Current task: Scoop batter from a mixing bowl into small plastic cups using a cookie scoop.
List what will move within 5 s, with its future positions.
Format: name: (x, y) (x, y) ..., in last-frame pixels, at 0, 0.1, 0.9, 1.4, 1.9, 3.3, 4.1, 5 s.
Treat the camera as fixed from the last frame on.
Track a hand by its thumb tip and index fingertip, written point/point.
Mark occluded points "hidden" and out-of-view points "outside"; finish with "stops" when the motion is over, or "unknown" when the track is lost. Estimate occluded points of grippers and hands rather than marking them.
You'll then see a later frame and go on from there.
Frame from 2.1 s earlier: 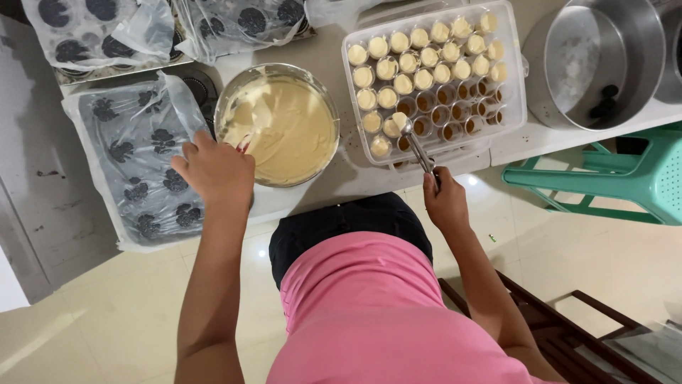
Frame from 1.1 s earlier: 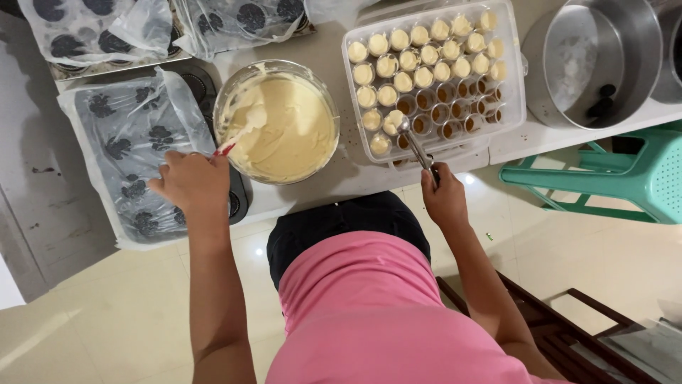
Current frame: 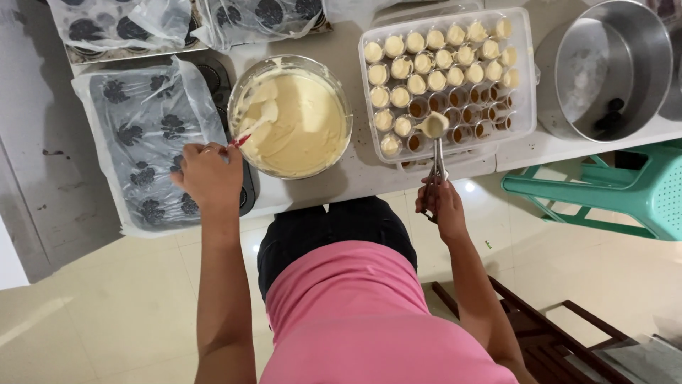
metal cookie scoop: (438, 162) (442, 162) (316, 117) (313, 116) (305, 146) (340, 175) (404, 172) (444, 134)
white spatula with red handle: (254, 128) (253, 129) (245, 131) (238, 126) (248, 120) (242, 118) stops
left hand: (230, 149)/(222, 152) (231, 150)/(224, 154) (232, 144)/(223, 141) (230, 135)/(222, 131) (234, 131)/(225, 125) (227, 132)/(212, 115) (244, 170)/(239, 156) (264, 168)/(260, 155)
right hand: (447, 180)/(425, 181) (451, 179)/(422, 183) (324, 133)/(336, 130) (320, 119)/(325, 114) (307, 139)/(310, 140) (367, 176)/(332, 194) (425, 182)/(388, 192) (450, 158)/(454, 160)

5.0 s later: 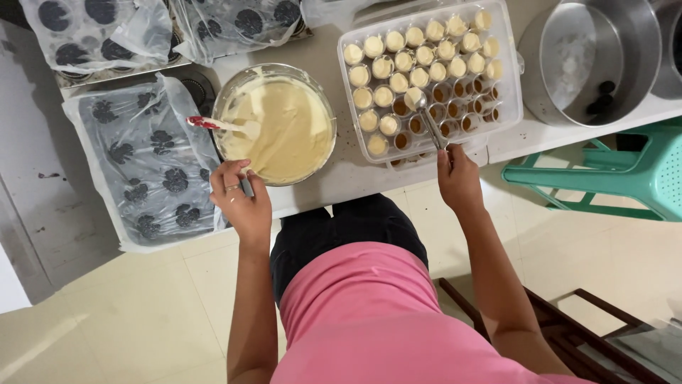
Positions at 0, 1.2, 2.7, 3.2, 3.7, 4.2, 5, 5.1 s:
metal cookie scoop: (433, 128) (431, 130) (431, 130) (428, 133) (436, 127) (441, 126) (325, 123) (319, 123)
left hand: (252, 176)/(246, 163) (252, 174)/(248, 161) (253, 172)/(250, 157) (253, 169)/(249, 155) (253, 171)/(248, 156) (251, 173)/(247, 160) (230, 184)/(223, 173) (221, 188)/(213, 177)
right hand: (440, 152)/(445, 153) (438, 152)/(444, 152) (438, 154)/(446, 156) (437, 155)/(444, 159) (444, 153)/(449, 157) (448, 150)/(451, 156) (339, 132)/(355, 135) (321, 122)/(340, 126)

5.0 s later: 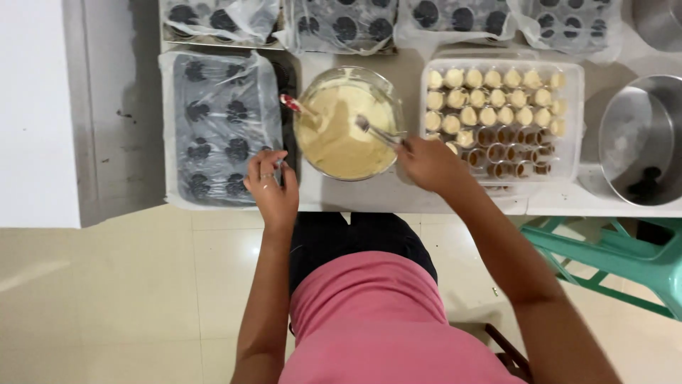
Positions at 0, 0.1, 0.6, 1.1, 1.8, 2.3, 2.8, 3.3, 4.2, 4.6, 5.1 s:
metal cookie scoop: (385, 137) (375, 136) (352, 151) (378, 161) (347, 147) (375, 170) (376, 192) (383, 198) (494, 168) (489, 170) (489, 170)
left hand: (286, 166)/(284, 154) (277, 168)/(275, 155) (245, 169)/(242, 158) (249, 164)/(248, 152) (246, 166)/(245, 155) (255, 157)/(257, 146) (291, 159)/(296, 146) (305, 157)/(308, 149) (329, 167)/(333, 156) stops
right hand: (396, 148)/(408, 155) (378, 135)/(393, 144) (350, 139)/(359, 160) (394, 158)/(381, 188) (348, 139)/(353, 157) (393, 172)/(375, 199) (394, 195)/(369, 209) (401, 202)/(374, 216) (502, 192)/(497, 202) (496, 193)/(496, 198) (494, 193)/(496, 198)

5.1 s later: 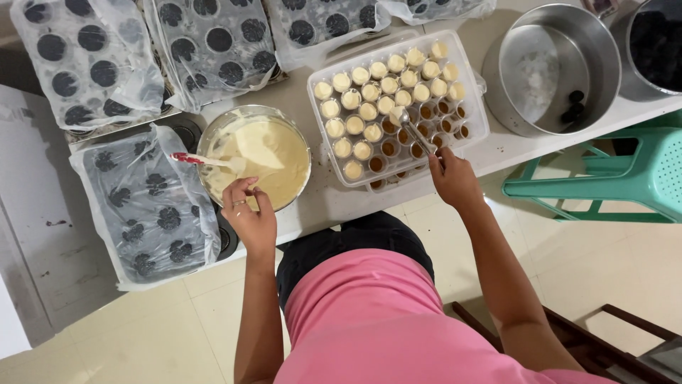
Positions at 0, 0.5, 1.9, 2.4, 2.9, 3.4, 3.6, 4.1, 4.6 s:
metal cookie scoop: (418, 137) (417, 137) (416, 138) (416, 137) (427, 137) (348, 154) (287, 143) (278, 170) (284, 191)
left hand: (256, 191)/(253, 182) (257, 192)/(255, 180) (254, 190)/(252, 179) (253, 191)/(251, 181) (257, 190)/(254, 177) (232, 205)/(226, 196) (210, 224)/(202, 216) (160, 246)/(153, 236) (168, 235)/(161, 226)
right hand: (431, 157)/(437, 159) (430, 156)/(437, 160) (426, 157)/(437, 162) (427, 157)/(436, 160) (440, 151)/(434, 165) (361, 151)/(372, 181) (292, 145)/(312, 152) (270, 158)/(288, 174) (296, 179)/(302, 209)

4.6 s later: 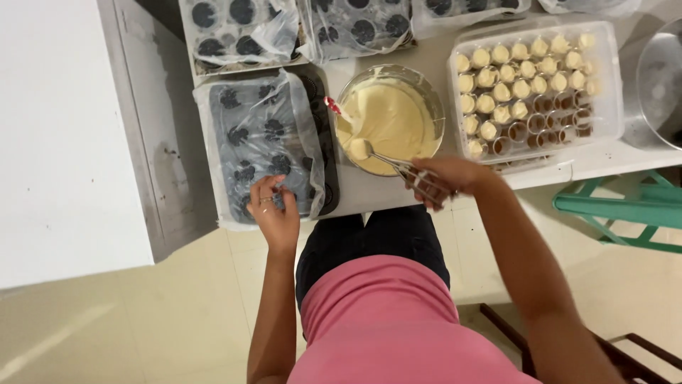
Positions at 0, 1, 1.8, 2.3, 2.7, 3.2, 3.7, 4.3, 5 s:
metal cookie scoop: (399, 167) (409, 197) (449, 195) (520, 190) (520, 186) (523, 186) (526, 185) (536, 185) (401, 185)
left hand: (285, 189)/(283, 178) (317, 183)/(318, 170) (353, 177)/(357, 166) (380, 171)/(385, 160) (386, 171)/(392, 160) (386, 173)/(390, 163) (385, 175)/(389, 164) (385, 177)/(388, 168) (327, 195)/(330, 185)
right hand: (416, 157)/(411, 188) (426, 197)/(408, 218) (471, 198)/(445, 217) (540, 201)/(517, 206) (537, 198)/(517, 202) (542, 198)/(521, 202) (546, 197)/(524, 201) (554, 194)/(525, 201) (415, 183)/(396, 204)

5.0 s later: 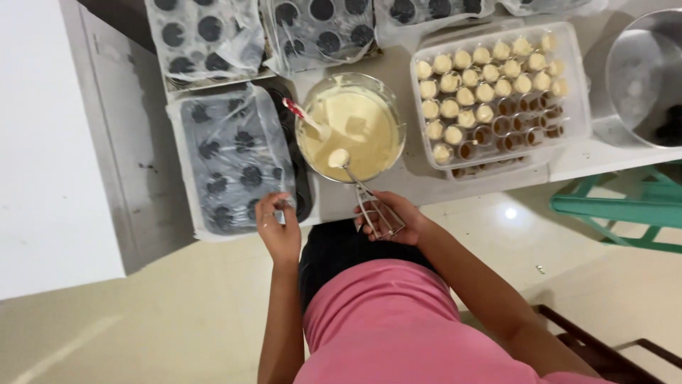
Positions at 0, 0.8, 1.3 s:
metal cookie scoop: (362, 193) (354, 154) (351, 163)
right hand: (376, 191)/(358, 212) (352, 171)/(365, 168) (346, 177)/(365, 157)

